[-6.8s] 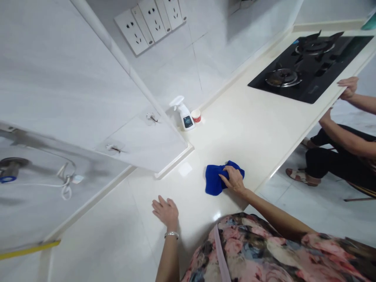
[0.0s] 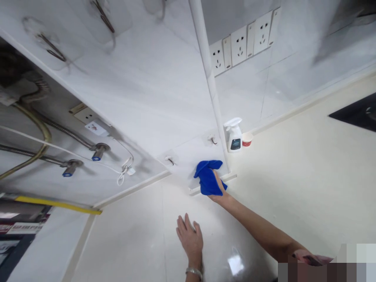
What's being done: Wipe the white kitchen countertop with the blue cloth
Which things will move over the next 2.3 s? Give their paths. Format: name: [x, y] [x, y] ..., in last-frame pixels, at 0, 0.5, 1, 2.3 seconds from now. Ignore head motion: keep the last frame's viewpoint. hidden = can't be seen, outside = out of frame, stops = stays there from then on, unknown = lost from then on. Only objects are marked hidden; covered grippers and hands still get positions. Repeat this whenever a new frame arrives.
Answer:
blue cloth: hidden hidden [179, 136] [184, 158]

